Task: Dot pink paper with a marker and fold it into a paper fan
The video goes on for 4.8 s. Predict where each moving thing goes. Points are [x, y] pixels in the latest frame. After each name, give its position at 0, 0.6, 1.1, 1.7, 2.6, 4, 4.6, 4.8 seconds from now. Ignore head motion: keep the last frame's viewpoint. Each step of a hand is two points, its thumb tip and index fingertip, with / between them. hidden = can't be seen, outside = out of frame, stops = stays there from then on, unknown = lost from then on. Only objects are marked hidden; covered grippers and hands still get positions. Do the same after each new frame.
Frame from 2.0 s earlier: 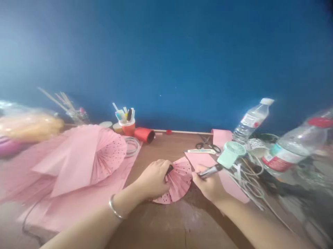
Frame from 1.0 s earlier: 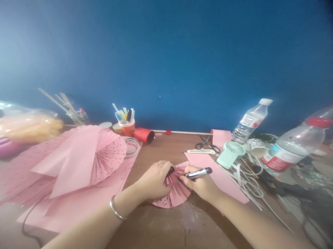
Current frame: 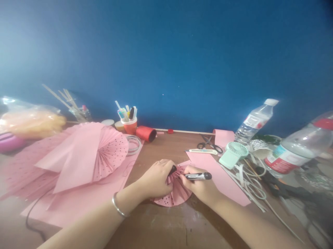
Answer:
small pink dotted paper fan: [176, 185] [177, 185] [177, 184] [178, 184] [174, 185] [171, 188] [169, 190] [168, 191]
silver and black marker: [197, 176] [199, 177] [199, 179] [208, 180] [196, 181] [193, 182] [192, 172] [191, 174]
right hand: [183, 176]/[188, 182] [187, 178]/[193, 185] [187, 184]/[194, 190] [191, 182]/[198, 189] [184, 188]/[190, 193] [179, 185]/[185, 191] [177, 173]/[180, 179] [176, 175]/[180, 180]

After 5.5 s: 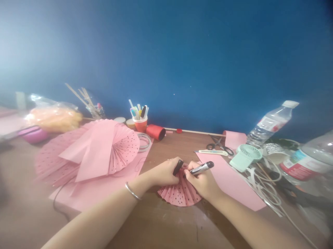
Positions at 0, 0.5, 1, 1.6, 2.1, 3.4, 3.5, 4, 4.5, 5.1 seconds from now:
small pink dotted paper fan: [181, 187] [184, 188] [184, 188] [184, 188] [193, 187] [189, 151] [186, 158] [188, 141] [186, 140] [174, 143]
silver and black marker: [200, 169] [223, 158] [209, 161] [180, 142] [176, 128] stops
black marker cap: [178, 167] [176, 155] [178, 160] [168, 151] [162, 152] stops
left hand: [175, 177]/[179, 171] [176, 157]/[182, 158] [179, 164]/[183, 159] [168, 154]/[172, 151] [181, 178]/[185, 171] [181, 163]/[177, 157] [174, 154]/[170, 147] [166, 147]/[163, 146] [162, 146]/[161, 148] [171, 153]/[167, 142]
right hand: [187, 170]/[192, 176] [203, 156]/[204, 156] [199, 157]/[200, 160] [185, 184]/[186, 154] [196, 180]/[184, 161] [197, 155]/[193, 157] [196, 157]/[193, 158] [209, 148]/[209, 148] [210, 147]/[210, 148] [204, 179]/[208, 168]

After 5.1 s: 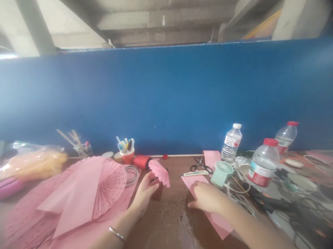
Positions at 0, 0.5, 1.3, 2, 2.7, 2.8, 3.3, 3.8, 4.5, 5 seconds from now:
small pink dotted paper fan: [160, 172] [159, 172] [162, 184] [188, 163] [193, 165] stops
silver and black marker: [159, 159] [159, 159] [159, 159] [159, 159] [191, 196] [192, 197] [196, 196] [202, 181] [205, 184] [202, 181]
black marker cap: [150, 184] [150, 184] [150, 184] [150, 184] [175, 203] [175, 206] [174, 204] [176, 205] [157, 193] [177, 208]
pink paper strip: [209, 207] [189, 229] outside outside outside outside [210, 247] [212, 245] [208, 238] outside
white utility knife: [196, 173] [176, 189] [188, 182] [195, 179] [199, 177] stops
left hand: [158, 183]/[155, 172] [157, 183]/[153, 169] outside/[197, 245] [148, 194]/[152, 182] [173, 207]/[173, 205] [178, 212]/[174, 214] [181, 232]/[176, 204] [179, 228]/[179, 206] [164, 203]/[163, 199] [177, 223]/[174, 213]
right hand: [190, 205]/[194, 193] [175, 231]/[171, 216] [180, 193]/[176, 176] [200, 169]/[194, 162] [177, 190]/[180, 200] [178, 193]/[185, 203] [185, 187]/[181, 183] [192, 176]/[189, 175] [193, 184]/[188, 179] [193, 177]/[189, 176]

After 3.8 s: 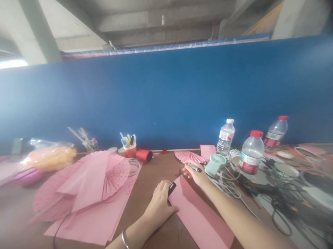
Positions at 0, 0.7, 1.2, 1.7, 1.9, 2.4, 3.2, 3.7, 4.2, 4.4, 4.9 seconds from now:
silver and black marker: [194, 167] [193, 167] [193, 167] [194, 169] [196, 168] [192, 173] [193, 174] [199, 170] [198, 169] [195, 173] [193, 177]
black marker cap: [172, 188] [155, 178] [173, 191] [179, 204] [178, 198] [177, 196] [179, 200] [179, 201] [178, 198] [179, 199] [174, 188]
pink paper strip: [199, 216] [195, 210] [182, 224] [180, 223] [177, 215] [177, 205] [181, 207] [181, 208] [180, 206] [181, 206] [179, 196]
left hand: [174, 206]/[174, 189] [161, 186]/[161, 183] [172, 203]/[170, 195] [174, 223]/[188, 198] [174, 217]/[184, 196] [176, 214]/[183, 190] [178, 215]/[180, 198] [177, 217]/[179, 199] [177, 211]/[179, 195] [177, 212]/[179, 196] [172, 199]/[174, 182]
right hand: [186, 165]/[184, 165] [186, 170]/[182, 167] [187, 166]/[184, 165] [186, 168]/[183, 169] [186, 173]/[190, 176] [183, 174]/[191, 179] [184, 178]/[191, 181] [187, 173]/[193, 178] [187, 171]/[194, 177] [184, 175]/[190, 180] [182, 176]/[184, 179]

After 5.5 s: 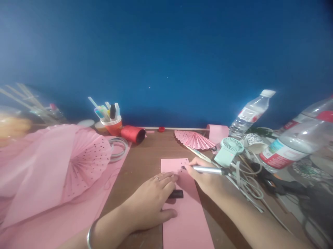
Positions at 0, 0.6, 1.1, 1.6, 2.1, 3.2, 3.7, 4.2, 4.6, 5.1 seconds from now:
silver and black marker: [206, 169] [210, 165] [215, 168] [200, 171] [200, 178] [203, 172] [207, 171] [214, 174] [221, 167] [201, 174]
black marker cap: [176, 194] [179, 205] [181, 205] [182, 208] [182, 208] [181, 208] [180, 207] [181, 207] [176, 190] [175, 189]
pink paper strip: [185, 206] [185, 210] [188, 211] [190, 211] [190, 211] [191, 212] [190, 212] [191, 213] [188, 201] [185, 197]
left hand: [173, 215]/[181, 180] [174, 230]/[187, 189] [177, 234]/[183, 202] [178, 232]/[182, 207] [176, 232]/[177, 209] [177, 231]/[179, 207] [178, 230]/[179, 206] [178, 229]/[178, 209] [176, 209]/[173, 192] [172, 205]/[171, 191]
right hand: [188, 165]/[191, 171] [191, 163]/[196, 170] [197, 161]/[197, 167] [187, 168]/[189, 173] [187, 173]/[190, 180] [189, 170]/[196, 177] [193, 173]/[202, 181] [194, 169]/[200, 179] [201, 162]/[204, 171] [187, 172]/[189, 180]

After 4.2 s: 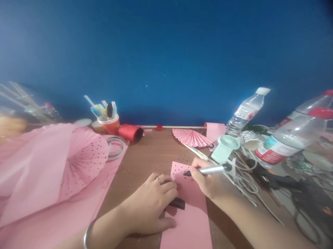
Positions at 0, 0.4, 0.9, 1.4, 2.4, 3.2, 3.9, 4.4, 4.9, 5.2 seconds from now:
silver and black marker: [210, 170] [217, 163] [197, 171] [196, 174] hidden [204, 160] [203, 164] [215, 162] [196, 174] [210, 171]
black marker cap: [178, 203] [173, 187] [172, 185] [173, 189] [183, 214] [182, 215] [182, 214] [182, 214] [182, 213] [182, 210]
pink paper strip: [188, 208] [185, 197] [182, 193] [184, 196] [185, 199] [185, 197] [185, 197] [185, 198] [185, 195] [186, 194]
left hand: [175, 224]/[175, 204] [173, 205]/[171, 189] [170, 202]/[168, 188] [172, 206]/[172, 189] [175, 217]/[171, 210] [175, 216]/[171, 210] [174, 217]/[171, 212] [174, 217]/[171, 211] [174, 216]/[171, 210] [175, 215]/[172, 206]
right hand: [191, 166]/[197, 176] [198, 159]/[200, 168] [184, 169]/[186, 176] [182, 171]/[183, 175] unknown

